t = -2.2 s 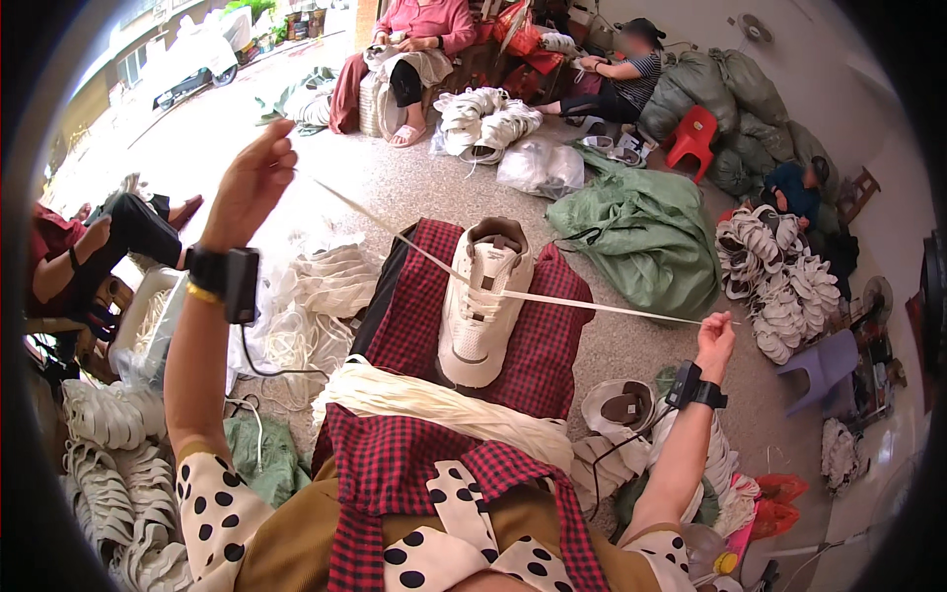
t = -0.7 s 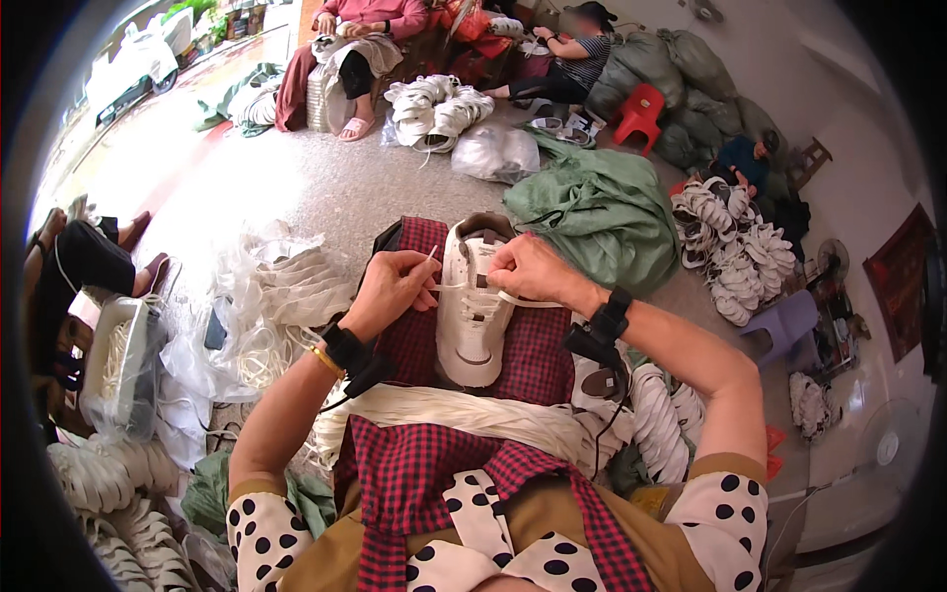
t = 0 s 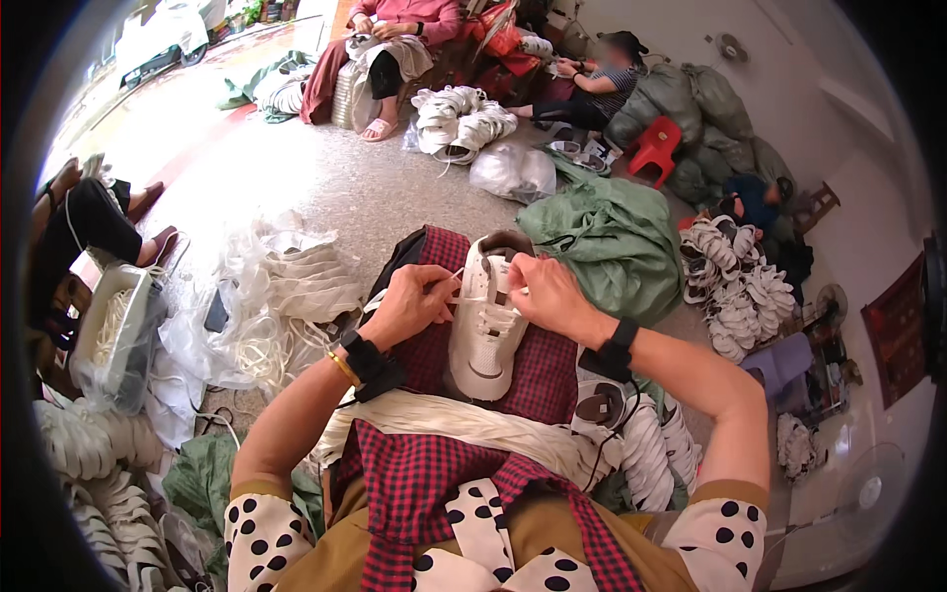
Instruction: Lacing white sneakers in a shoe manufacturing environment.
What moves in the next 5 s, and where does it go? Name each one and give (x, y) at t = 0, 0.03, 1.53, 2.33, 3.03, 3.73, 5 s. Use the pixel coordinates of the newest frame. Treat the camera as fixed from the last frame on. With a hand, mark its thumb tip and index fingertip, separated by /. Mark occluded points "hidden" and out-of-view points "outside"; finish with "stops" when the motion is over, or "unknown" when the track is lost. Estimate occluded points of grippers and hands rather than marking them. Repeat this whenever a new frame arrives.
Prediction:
white flat shoelace: (485, 303) (487, 302) (475, 288) (443, 282) (427, 287) (481, 304) (416, 297)
left hand: (459, 280)/(459, 289) (459, 280)/(459, 289) (437, 270)/(443, 277) (344, 215)/(337, 237) (317, 241)/(315, 250) (477, 304)/(471, 298) (486, 298)/(485, 295)
right hand: (518, 293)/(517, 285) (519, 293)/(517, 286) (460, 217)/(454, 226) (594, 303)/(588, 292) (554, 266)/(547, 261) (495, 276)/(501, 262) (505, 271)/(502, 275)

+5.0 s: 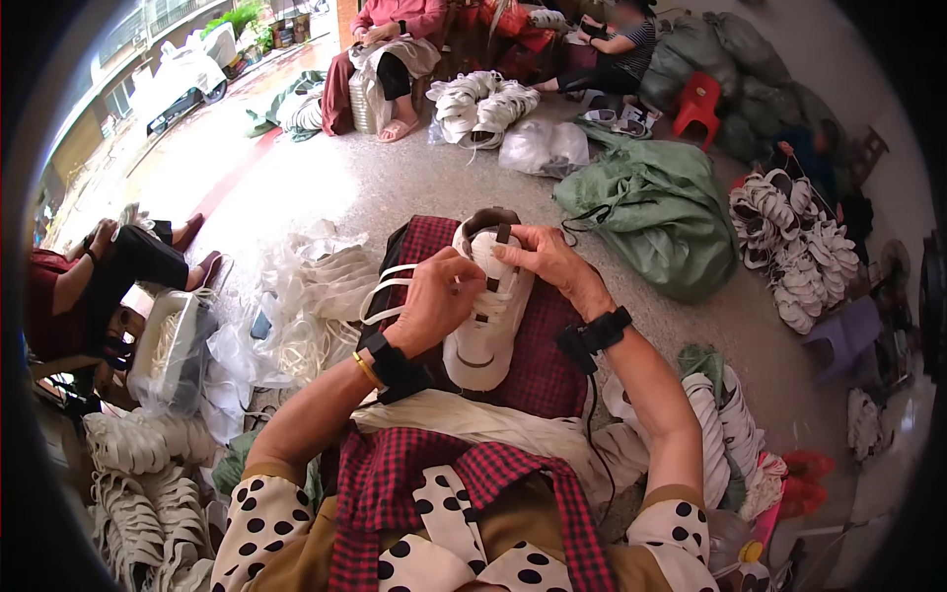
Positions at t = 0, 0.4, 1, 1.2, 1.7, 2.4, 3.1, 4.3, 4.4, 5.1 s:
white flat shoelace: (405, 290) (409, 288) (410, 288) (412, 289) (417, 287) (503, 278) (504, 280) (490, 280) stops
left hand: (479, 283)/(478, 280) (476, 285)/(476, 282) (485, 287)/(480, 275) (486, 285)/(483, 274) (490, 281)/(490, 276) (460, 271)/(458, 263) (466, 269)/(458, 264) (471, 287)/(467, 279) (479, 284)/(474, 277) (446, 268)/(434, 266)
right hand: (495, 253)/(499, 257) (495, 253)/(496, 251) (510, 277)/(508, 267) (513, 276)/(512, 263) (528, 270)/(528, 264) (593, 227)/(593, 224) (604, 276)/(604, 259) (517, 283)/(517, 271) (516, 279)/(529, 282) (527, 275)/(534, 295)

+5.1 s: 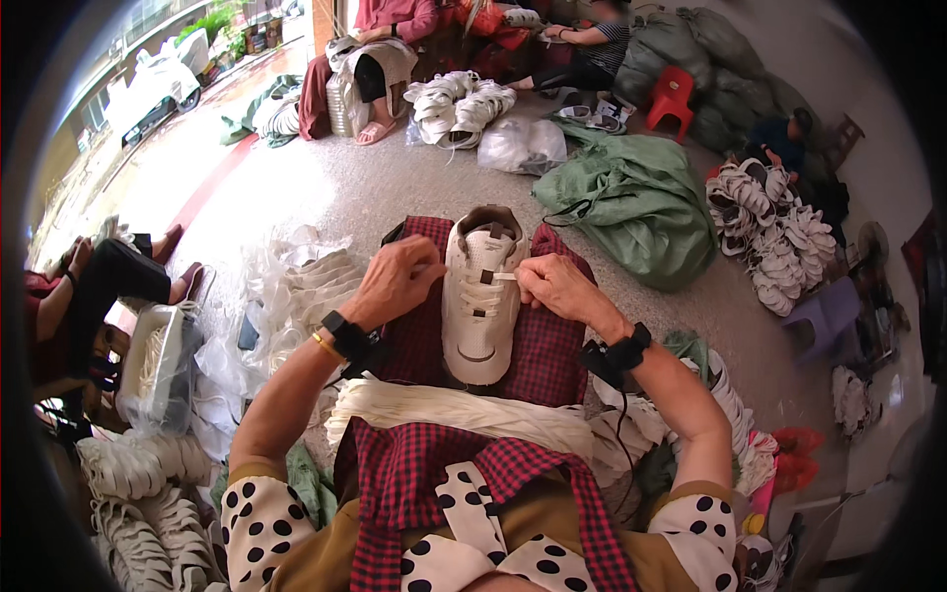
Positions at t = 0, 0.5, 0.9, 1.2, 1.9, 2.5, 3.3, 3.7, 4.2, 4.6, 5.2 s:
left hand: (442, 267)/(430, 266) (474, 241)/(465, 235) (463, 255)/(458, 244) (410, 269)/(427, 259) (242, 216)/(243, 215) (230, 217)/(230, 220) (217, 228)/(218, 219) (416, 224)/(424, 218) (450, 269)/(454, 265) (441, 267)/(446, 262) (458, 268)/(459, 260)
right hand: (522, 271)/(528, 290) (504, 254)/(508, 241) (517, 266)/(522, 244) (544, 286)/(547, 286) (706, 291)/(705, 286) (559, 290)/(562, 291) (744, 297)/(742, 289) (554, 255)/(549, 254) (522, 274)/(528, 274) (508, 272)/(511, 270) (515, 273)/(520, 264)

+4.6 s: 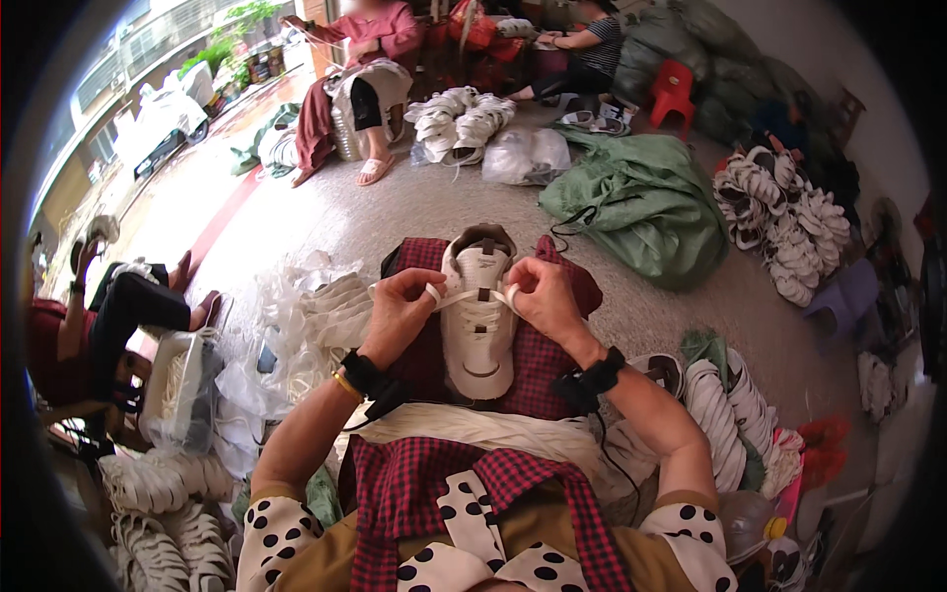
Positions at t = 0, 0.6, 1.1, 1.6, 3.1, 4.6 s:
left hand: (439, 287)/(444, 281) (455, 287)/(456, 278) (446, 280)/(471, 266) (447, 282)/(450, 278) (478, 250)/(480, 246) (454, 312)/(452, 306)
right hand: (507, 288)/(510, 285) (513, 287)/(518, 279) (523, 290)/(510, 273) (520, 281)/(508, 284) (494, 265)/(490, 273) (518, 302)/(519, 295)

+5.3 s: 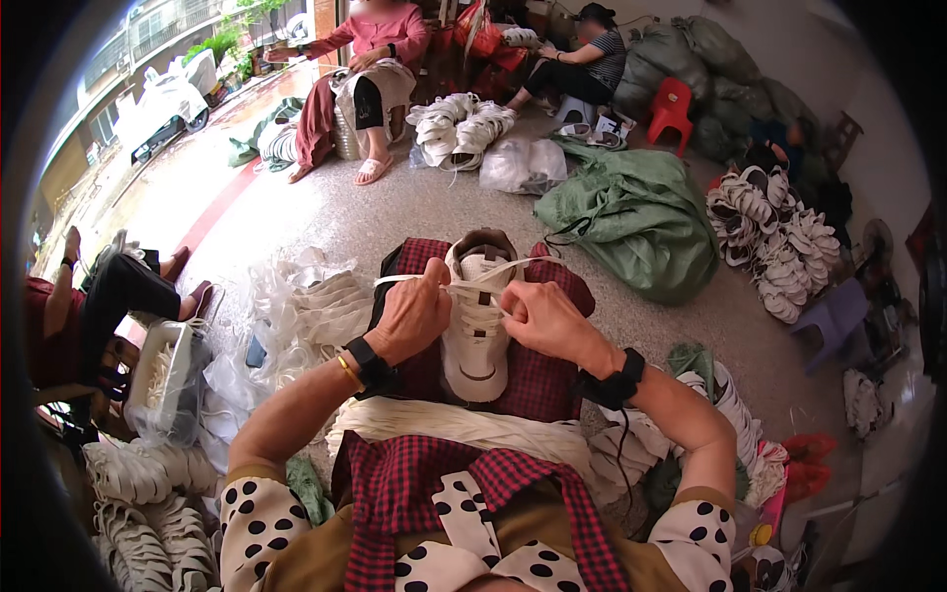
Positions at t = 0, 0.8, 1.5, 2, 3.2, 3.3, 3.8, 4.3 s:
white flat shoelace: (478, 289) (484, 285) (481, 287) (480, 289) (493, 305) (493, 305) (482, 289) (485, 289)
left hand: (441, 289)/(441, 276) (434, 279)/(434, 272) (345, 258)/(357, 248) (323, 255)/(332, 245) (490, 282)/(502, 278) (492, 280)/(505, 276) (443, 240)/(444, 239) (432, 269)/(440, 264)
right hand: (515, 321)/(509, 309) (547, 264)/(536, 243) (635, 281)/(627, 274) (661, 255)/(660, 246) (519, 283)/(522, 278) (522, 284)/(524, 280) (521, 275)/(519, 288) (557, 255)/(538, 243)

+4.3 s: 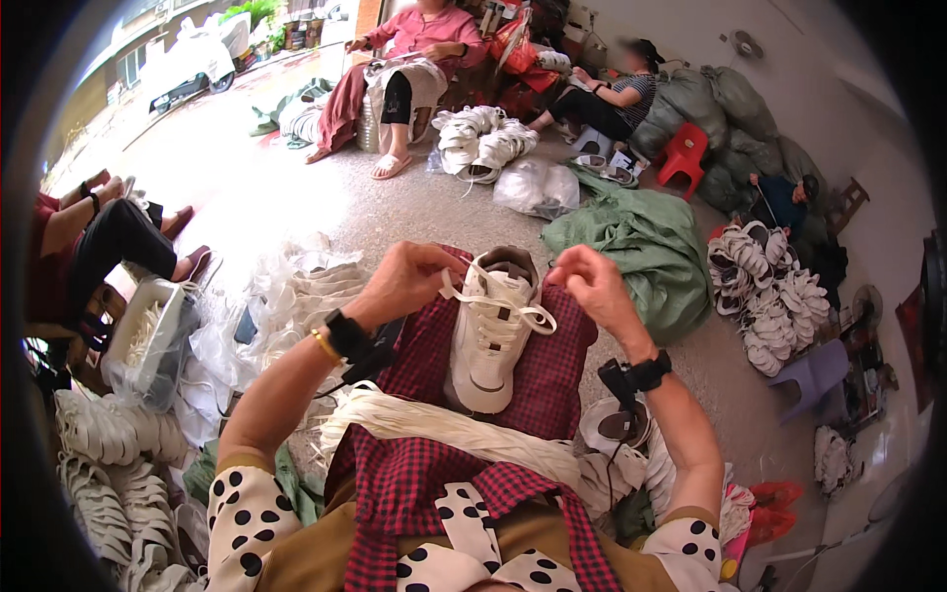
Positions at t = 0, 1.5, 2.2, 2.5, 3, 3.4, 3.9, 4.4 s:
white sneaker upper: (491, 330) (491, 330) (489, 330) (487, 331) (487, 335) (485, 328) (584, 289) (488, 332)
white flat shoelace: (497, 303) (499, 299) (493, 307) (493, 307) (493, 307) (493, 307) (627, 244) (498, 312)
right hand: (571, 281)/(556, 266) (567, 273)/(566, 274) (528, 291)/(522, 274) (524, 296)/(520, 285) (517, 295)/(511, 265) (502, 279)/(504, 267) (618, 251)/(597, 247) (512, 286)/(523, 277)

